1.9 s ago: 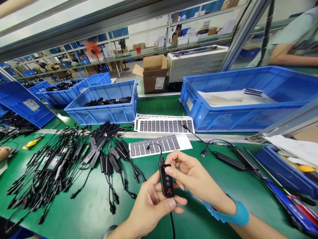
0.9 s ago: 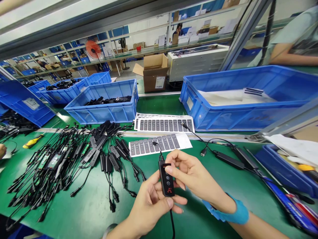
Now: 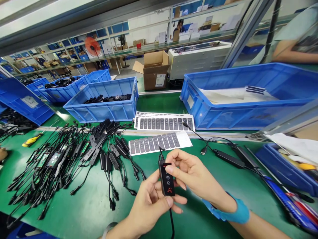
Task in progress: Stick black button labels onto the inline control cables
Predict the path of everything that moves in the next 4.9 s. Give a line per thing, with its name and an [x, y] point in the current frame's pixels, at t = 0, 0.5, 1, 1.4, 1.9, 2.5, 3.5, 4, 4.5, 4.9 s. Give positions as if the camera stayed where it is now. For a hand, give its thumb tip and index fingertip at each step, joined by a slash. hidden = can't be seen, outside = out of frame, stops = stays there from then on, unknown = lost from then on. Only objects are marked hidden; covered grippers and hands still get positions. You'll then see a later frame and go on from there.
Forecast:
black inline control cable: [164, 177] [165, 178] [165, 179] [164, 178] [165, 180] [158, 176] [253, 166] stops
black inline control cable: hidden hidden hidden hidden hidden hidden hidden hidden [105, 141] [130, 146]
black button label: hidden hidden hidden hidden hidden hidden hidden [187, 126] [179, 131] [178, 143]
left hand: [177, 199]/[175, 170] [175, 196]/[172, 166] [177, 195]/[173, 165] [175, 196]/[174, 171] [170, 187]/[176, 186] [159, 183]/[165, 175] [125, 155]/[129, 147] [136, 161]/[137, 149] [104, 147]/[103, 146] [133, 150]/[133, 143]
right hand: [164, 164]/[168, 166] [164, 167]/[166, 168] [164, 168]/[166, 169] [161, 182]/[160, 155] [168, 160]/[160, 169] [160, 173]/[157, 167] [186, 136]/[180, 131] [195, 123]/[196, 125] [190, 127]/[188, 128] [190, 136]/[186, 136]

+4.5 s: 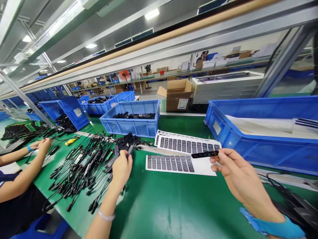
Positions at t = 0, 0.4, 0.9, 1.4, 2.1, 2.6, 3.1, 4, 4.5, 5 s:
black inline control cable: [130, 151] [155, 159] [184, 184] [185, 185] [185, 186] [185, 187] [185, 188] [188, 190] [184, 191] [294, 184]
black button label: [205, 155] [204, 165] [191, 187] [189, 188] [189, 188] [188, 188] [188, 189] [188, 189] [184, 189] hidden
left hand: [128, 156]/[127, 155] [159, 163]/[157, 157] [193, 203]/[188, 178] [192, 202]/[189, 178] [193, 203]/[189, 179] [192, 201]/[185, 178] [193, 201]/[185, 179] [199, 207]/[199, 202] [188, 192]/[192, 204] [166, 188]/[164, 169]
right hand: [217, 152]/[216, 153] [217, 160]/[213, 160] [190, 174]/[192, 176] [188, 175]/[189, 177] [187, 175]/[189, 178] [187, 177]/[189, 179] [187, 178]/[187, 176] [180, 189]/[181, 176] [185, 186]/[178, 172] [281, 177]/[274, 158]

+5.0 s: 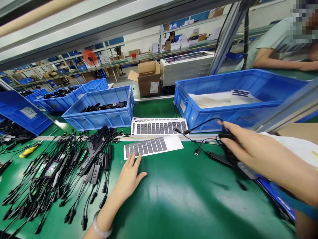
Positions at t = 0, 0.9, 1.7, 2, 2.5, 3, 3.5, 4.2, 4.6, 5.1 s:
black inline control cable: hidden hidden [114, 150] [128, 148] [149, 163] [151, 163] [152, 164] stops
black button label: hidden [174, 128] [165, 137] [165, 139] [156, 159] [155, 161] [154, 165] stops
left hand: [144, 173]/[140, 156] [121, 162]/[119, 153] [110, 151]/[116, 146] [129, 151]/[132, 145] [158, 172]/[155, 158] [160, 175]/[158, 158] [160, 178]/[158, 158] [160, 179]/[157, 156] [158, 176]/[156, 155] [159, 175]/[159, 158]
right hand: [221, 140]/[217, 126] [178, 124]/[182, 126] [172, 130]/[173, 132] [173, 132]/[173, 134] [157, 150]/[161, 150] [155, 150]/[158, 151] [152, 155]/[155, 155] [152, 156]/[154, 156] [152, 157]/[153, 157] [152, 159]/[153, 157]

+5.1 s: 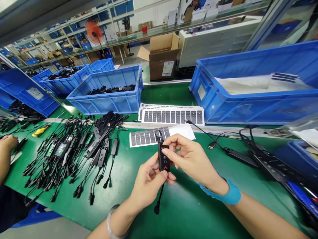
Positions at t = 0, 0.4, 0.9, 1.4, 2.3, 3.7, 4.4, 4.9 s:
white label backing sheet: [161, 135] [161, 135] [161, 135] [161, 135] [161, 136] [156, 138] stops
black inline control cable: [162, 157] [165, 158] [160, 157] [251, 135] hidden hidden hidden hidden
black button label: hidden hidden hidden hidden [175, 122] [160, 160] stops
left hand: [170, 169]/[170, 150] [175, 175]/[173, 158] [163, 160]/[168, 166] [155, 160]/[153, 145] [145, 156]/[143, 146] [165, 176]/[165, 154] [165, 176]/[165, 153] [165, 173]/[166, 153]
right hand: [163, 150]/[164, 148] [157, 165]/[156, 139] [162, 154]/[155, 143] [250, 126]/[241, 104] [182, 118]/[182, 120] [157, 149]/[161, 150] stops

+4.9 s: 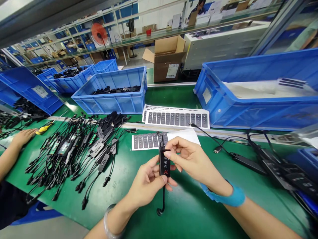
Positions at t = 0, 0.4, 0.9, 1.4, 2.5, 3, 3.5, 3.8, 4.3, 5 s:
white label backing sheet: [165, 140] [165, 140] [165, 140] [165, 140] [162, 147] stops
black inline control cable: [103, 163] [103, 163] [103, 163] [103, 163] [103, 163] [103, 163] [109, 150] [144, 136] [162, 150] [162, 151]
black button label: hidden hidden hidden hidden hidden [179, 122] [170, 132] [172, 137] [165, 151] [164, 152]
left hand: [173, 176]/[172, 155] [173, 176]/[171, 154] [173, 177]/[172, 159] [166, 164]/[172, 170] [157, 169]/[154, 151] [129, 159]/[126, 151] [114, 153]/[111, 152] [146, 143]/[143, 135] [170, 166]/[167, 144] [170, 166]/[166, 145]
right hand: [164, 152]/[166, 152] [163, 153]/[164, 152] [157, 164]/[160, 140] [163, 153]/[155, 145] [177, 140]/[173, 137] [187, 120]/[189, 121] [180, 132]/[181, 129] [180, 130]/[181, 130] [164, 139]/[167, 139] [163, 142]/[166, 142]

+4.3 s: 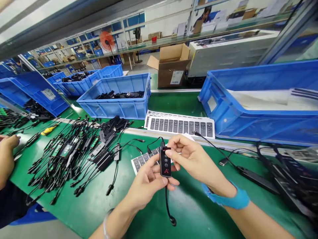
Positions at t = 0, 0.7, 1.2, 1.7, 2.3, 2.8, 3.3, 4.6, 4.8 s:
black inline control cable: [163, 161] [163, 162] [163, 162] [163, 163] [164, 164] [157, 159] [175, 159] hidden hidden
black button label: [166, 162] [166, 164] [165, 165] [166, 165] [164, 164] [157, 158] hidden hidden hidden
left hand: [172, 179]/[169, 154] [171, 179]/[168, 155] [170, 176]/[167, 155] [171, 177]/[167, 156] [166, 173]/[167, 158] [159, 162]/[162, 154] [171, 169]/[166, 156] [108, 164]/[102, 155] [103, 168]/[101, 163]
right hand: [166, 150]/[169, 150] [165, 152]/[168, 152] [164, 154]/[167, 154] [164, 154]/[165, 153] [162, 155]/[163, 144] [155, 173]/[153, 139] [183, 160]/[177, 143] [204, 136]/[204, 134] [200, 137]/[200, 134]

